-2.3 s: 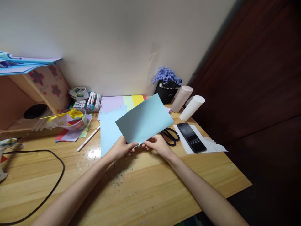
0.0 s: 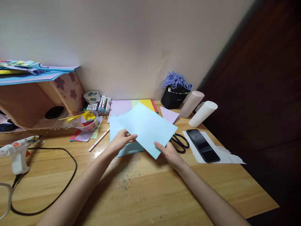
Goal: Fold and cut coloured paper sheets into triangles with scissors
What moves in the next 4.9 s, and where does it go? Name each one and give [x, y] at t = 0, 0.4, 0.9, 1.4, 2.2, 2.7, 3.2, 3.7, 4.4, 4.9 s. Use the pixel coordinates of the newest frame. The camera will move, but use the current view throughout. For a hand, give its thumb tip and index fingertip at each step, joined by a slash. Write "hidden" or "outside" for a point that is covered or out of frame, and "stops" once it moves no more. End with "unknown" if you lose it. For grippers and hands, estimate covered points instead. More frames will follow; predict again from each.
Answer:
light blue paper sheet: [148, 129] [141, 135] [149, 143] [131, 152] [136, 155] [134, 156] [141, 149] [141, 149] [122, 148] [122, 150]
light blue paper half sheet: hidden hidden hidden hidden hidden hidden hidden hidden [157, 146] [167, 143]
left hand: [138, 135]/[137, 135] [135, 137]/[126, 122] [132, 141]/[134, 120] [123, 141]/[124, 134] [133, 138]/[134, 129] [133, 138]/[135, 129] [136, 143]/[135, 131] [136, 143]/[134, 131] [137, 151]/[136, 138] [129, 143]/[127, 134]
right hand: [158, 140]/[155, 135] [158, 144]/[156, 145] [152, 153]/[148, 147] [161, 168]/[154, 161] [159, 144]/[165, 152] [160, 147]/[165, 153] [161, 136]/[164, 141] [165, 144]/[165, 147] [168, 150]/[166, 145] [175, 157]/[175, 150]

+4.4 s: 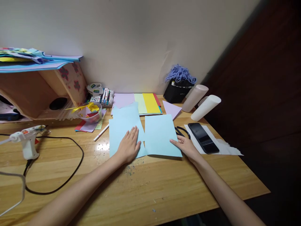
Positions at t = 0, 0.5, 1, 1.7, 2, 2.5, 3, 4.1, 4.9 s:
light blue paper sheet: [126, 114] [126, 114] [126, 114] [140, 115] [166, 118] [155, 138] [157, 141] [141, 140] [141, 144]
light blue paper half sheet: [161, 136] [171, 133] [124, 146] [118, 137] [108, 124] stops
left hand: [140, 142]/[139, 129] [132, 134]/[131, 126] [116, 135]/[106, 128] [106, 132]/[101, 126] [135, 132]/[128, 121] [143, 133]/[143, 126] [169, 155]/[159, 140] [109, 138]/[104, 145] [136, 128]/[138, 122]
right hand: [170, 141]/[168, 137] [177, 147]/[177, 141] [135, 149]/[134, 147] [151, 110]/[152, 112] [179, 110]/[178, 111] [162, 129]/[161, 124] [163, 129]/[153, 133] [168, 134]/[164, 134] [164, 128]/[168, 132]

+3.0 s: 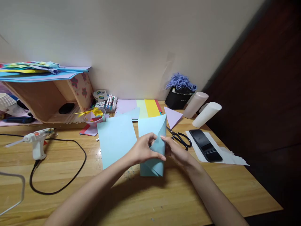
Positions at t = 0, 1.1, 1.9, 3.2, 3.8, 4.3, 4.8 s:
light blue paper sheet: [152, 144] [140, 144] [141, 149] [140, 146] [142, 145] [142, 143] [156, 139]
left hand: [167, 160]/[158, 145] [111, 141]/[105, 149] [138, 132]/[139, 127] [139, 137]/[139, 129] [138, 137]/[139, 128] [140, 142]/[140, 130] [140, 144]/[139, 132]
right hand: [162, 135]/[152, 138] [168, 140]/[165, 139] [165, 133]/[169, 138] [163, 132]/[165, 134] [165, 136]/[165, 138] [164, 139]/[164, 137] [165, 143]/[165, 141]

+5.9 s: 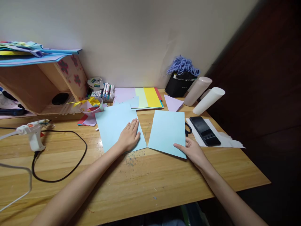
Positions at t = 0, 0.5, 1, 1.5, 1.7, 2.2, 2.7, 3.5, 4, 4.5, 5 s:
light blue paper sheet: [167, 132] [148, 127] [124, 132] [122, 133] [124, 118] [137, 115] [140, 118] [150, 129] [151, 137] [148, 142] [147, 142]
light blue paper half sheet: [108, 119] [108, 119] [108, 119] [114, 127] [117, 130] [135, 117] [138, 118] hidden hidden hidden hidden
light blue paper half sheet: [123, 133] [119, 135] [122, 131] [124, 128] [125, 126] [138, 117] [140, 119] [119, 127] [118, 124] stops
right hand: [174, 144]/[176, 138] [156, 138]/[155, 131] [137, 134]/[138, 128] [129, 126]/[131, 123] [134, 119]/[137, 114] [144, 115]/[144, 110] [154, 113]/[156, 117] [160, 125]/[157, 124] [160, 128]/[155, 121] [158, 141]/[146, 137] [156, 142]/[146, 139]

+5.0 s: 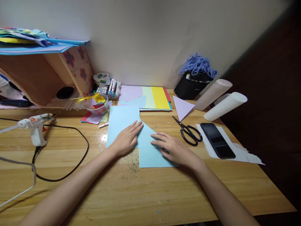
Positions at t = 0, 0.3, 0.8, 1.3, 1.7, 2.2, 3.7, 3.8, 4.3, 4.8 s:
left hand: [136, 136]/[144, 125] [137, 137]/[144, 126] [139, 138]/[145, 126] [140, 139]/[144, 126] [140, 139]/[144, 126] [141, 139]/[144, 126] [142, 142]/[144, 126] unknown
right hand: [163, 148]/[152, 144] [162, 148]/[151, 144] [162, 148]/[151, 144] [163, 149]/[153, 142] [168, 151]/[160, 144] [182, 158]/[170, 150] [144, 124]/[139, 119] [144, 124]/[139, 119] [155, 133]/[150, 128] [172, 145]/[165, 140]

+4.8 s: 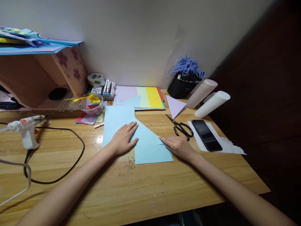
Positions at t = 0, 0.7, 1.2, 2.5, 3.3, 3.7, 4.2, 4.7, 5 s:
light blue paper sheet: [150, 144] [150, 145] [142, 129] [138, 120] [140, 140] [147, 124] [148, 126] [148, 126] [143, 129]
light blue paper half sheet: hidden hidden hidden [138, 120] [140, 140] [147, 124] [148, 126] [148, 126] [143, 129]
light blue paper half sheet: [118, 122] [118, 122] [118, 122] [138, 120] [140, 140] [147, 124] [149, 126] [148, 126] [143, 129]
left hand: [138, 139]/[139, 125] [138, 140]/[139, 125] [131, 125]/[121, 113] [133, 108]/[130, 105] [122, 138]/[122, 132] [129, 131]/[128, 125] [135, 132]/[137, 128] [133, 131]/[134, 133] [131, 131]/[133, 132]
right hand: [166, 142]/[159, 138] [165, 144]/[159, 136] [157, 126]/[156, 125] [149, 116]/[148, 109] [156, 127]/[154, 126] [164, 120]/[161, 116] [162, 125]/[159, 118] [160, 122]/[167, 104] [156, 120]/[153, 120]

